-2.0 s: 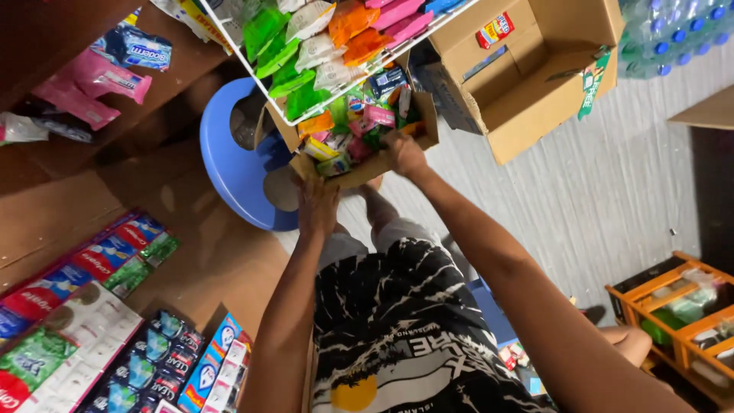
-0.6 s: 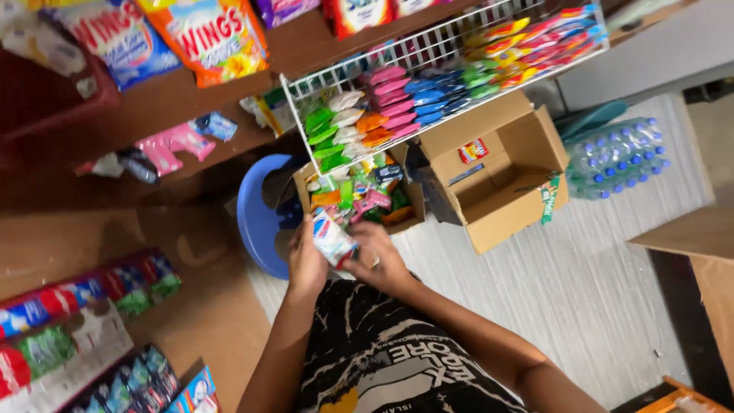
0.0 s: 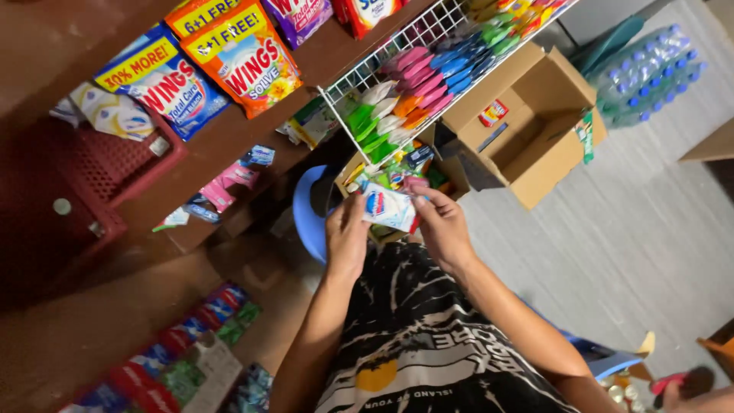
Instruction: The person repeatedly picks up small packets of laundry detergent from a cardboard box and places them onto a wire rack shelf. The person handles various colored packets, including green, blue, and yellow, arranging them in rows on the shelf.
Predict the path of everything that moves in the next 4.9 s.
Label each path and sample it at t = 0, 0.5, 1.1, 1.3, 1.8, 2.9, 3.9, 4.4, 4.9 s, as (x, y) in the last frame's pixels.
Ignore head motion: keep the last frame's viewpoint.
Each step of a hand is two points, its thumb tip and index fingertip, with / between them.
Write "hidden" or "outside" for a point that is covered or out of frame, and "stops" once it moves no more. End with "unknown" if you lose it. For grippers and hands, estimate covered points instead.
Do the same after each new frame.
white and blue packet: (390, 208) (413, 204) outside outside hidden hidden hidden outside outside
orange packet: hidden hidden hidden hidden hidden hidden (406, 179) (400, 148) (329, 77)
left hand: (358, 197)/(371, 193) (401, 201)/(404, 190) outside outside outside (372, 179)/(361, 174) (402, 165)/(399, 163) (439, 143)/(424, 124) (362, 65)/(349, 50)
right hand: (416, 201)/(410, 191) (447, 203)/(431, 194) (534, 171)/(522, 165) (566, 154)/(552, 150) (546, 136)/(533, 134) (440, 200)/(430, 186) (432, 165)/(425, 147) (464, 159)/(458, 131) (475, 154)/(466, 135)

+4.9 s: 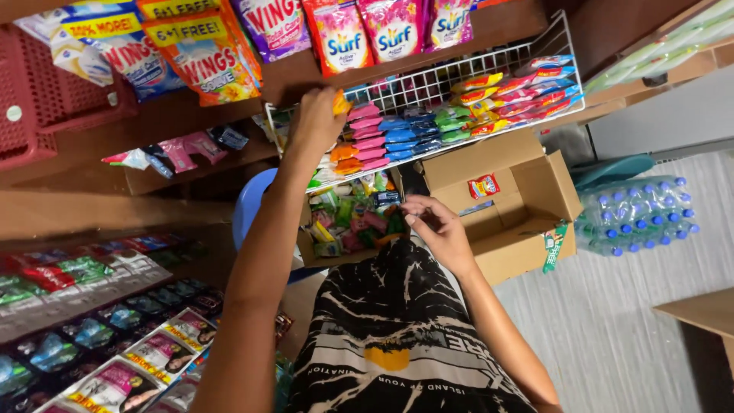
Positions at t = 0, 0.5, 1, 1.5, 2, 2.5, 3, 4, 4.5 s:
orange packet: (339, 104) (346, 130) (350, 131) (345, 133) (342, 130) (339, 127) (343, 130) (333, 119) (333, 119)
left hand: (342, 110)/(334, 94) (344, 140)/(344, 131) (346, 139)/(343, 140) (355, 139)/(345, 121) (365, 124)/(376, 93) (339, 139)/(337, 122) (337, 136)/(343, 127) (325, 192)/(314, 188) (370, 213)/(368, 208)
right hand: (409, 219)/(407, 199) (405, 222)/(402, 205) (400, 223)/(396, 208) (405, 226)/(400, 211) (403, 227)/(398, 212) (401, 228)/(397, 212) (397, 228)/(392, 212) (410, 225)/(403, 223) (413, 229)/(406, 232)

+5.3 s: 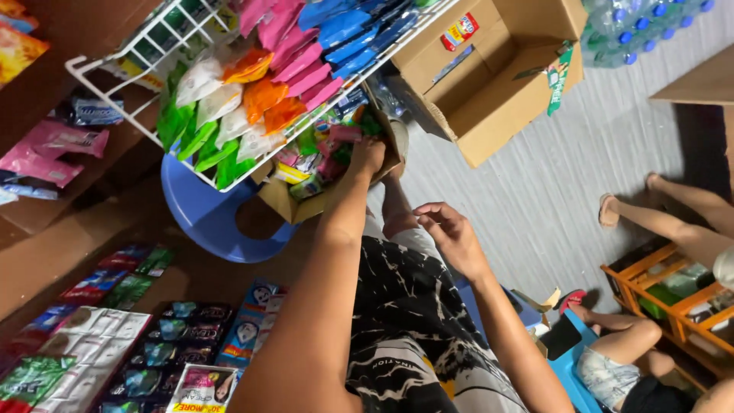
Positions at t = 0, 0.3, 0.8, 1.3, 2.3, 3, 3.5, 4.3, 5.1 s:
orange packet: (379, 158) (379, 151) (390, 185) (401, 215) (374, 223) (272, 79) (286, 80) (262, 73) (262, 73)
left hand: (379, 147)/(382, 146) (376, 151)/(382, 143) (368, 185)/(367, 162) (371, 211)/(381, 200) (360, 251)/(351, 207) (272, 89)/(270, 65) (295, 88)/(279, 84) (296, 206)/(282, 179) (324, 169)/(315, 156)
right hand: (423, 219)/(418, 211) (421, 221)/(416, 213) (409, 204)/(405, 186) (436, 223)/(426, 207) (434, 221)/(435, 210) (437, 221)/(430, 210) (427, 219)/(418, 209) (427, 214)/(419, 208) (399, 215)/(391, 209)

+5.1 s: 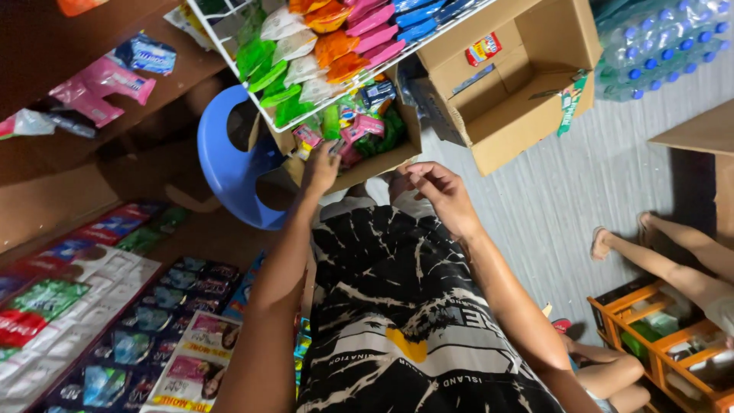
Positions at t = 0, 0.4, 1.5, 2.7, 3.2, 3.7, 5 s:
light green packet: hidden hidden hidden (427, 181) (438, 187) (423, 177) outside
left hand: (339, 153)/(332, 141) (332, 151)/(313, 130) (334, 157)/(334, 153) (410, 170)/(421, 158) (409, 175)/(423, 164) (386, 159)/(400, 145) outside
right hand: (415, 177)/(408, 171) (419, 177)/(412, 172) (413, 178)/(406, 171) (453, 182)/(444, 164) (472, 181)/(460, 172) (449, 187)/(449, 191) (504, 143)/(500, 136)

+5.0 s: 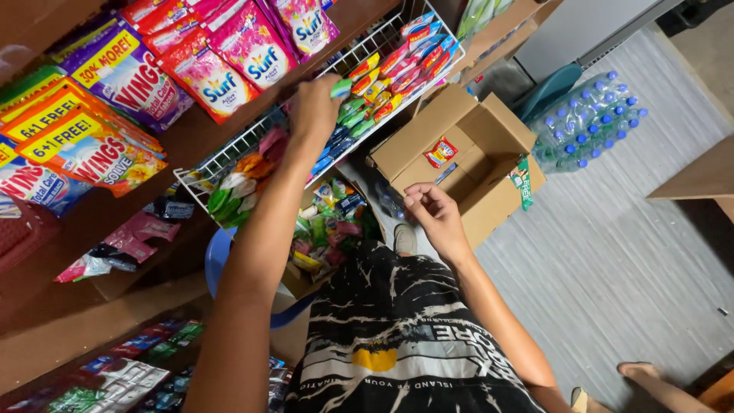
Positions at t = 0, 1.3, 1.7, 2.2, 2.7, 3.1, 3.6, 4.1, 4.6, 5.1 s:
light green packet: hidden hidden hidden hidden hidden hidden hidden (372, 189) (407, 216) (402, 229)
left hand: (338, 96)/(335, 76) (346, 198)/(337, 201) (340, 200)/(338, 203) (361, 186)/(354, 177) (362, 188)/(352, 185) (356, 186)/(352, 190) (354, 180)/(350, 183) (364, 205)/(356, 206) (378, 227)/(377, 222) (390, 239)/(377, 206)
right hand: (408, 201)/(407, 196) (405, 210)/(399, 218) (403, 213)/(401, 229) (399, 218)/(406, 226) (405, 237)/(405, 235) (402, 237)/(401, 237) (402, 237)/(400, 238) (404, 211)/(395, 213) (437, 203)/(420, 205) (417, 219)/(407, 216)

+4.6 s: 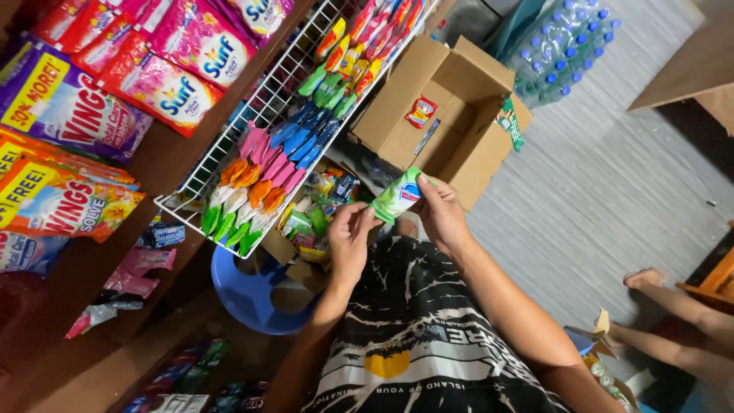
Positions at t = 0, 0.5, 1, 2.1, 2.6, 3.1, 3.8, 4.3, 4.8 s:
light green packet: (398, 196) (392, 205) (306, 113) (285, 66) stops
left hand: (371, 212)/(369, 207) (385, 224)/(365, 193) (326, 121)/(312, 104) (316, 57)/(300, 43) (354, 189)/(345, 201) (341, 180)/(341, 182) (328, 155)/(324, 155) (327, 148)/(321, 141) (331, 160)/(333, 159)
right hand: (425, 177)/(408, 182) (408, 198)/(398, 196) (413, 191)/(406, 172) (413, 188)/(405, 179) (405, 200)/(400, 202) (392, 201)/(398, 211) (394, 199)/(394, 194) (395, 204)/(394, 199) (397, 186)/(395, 178)

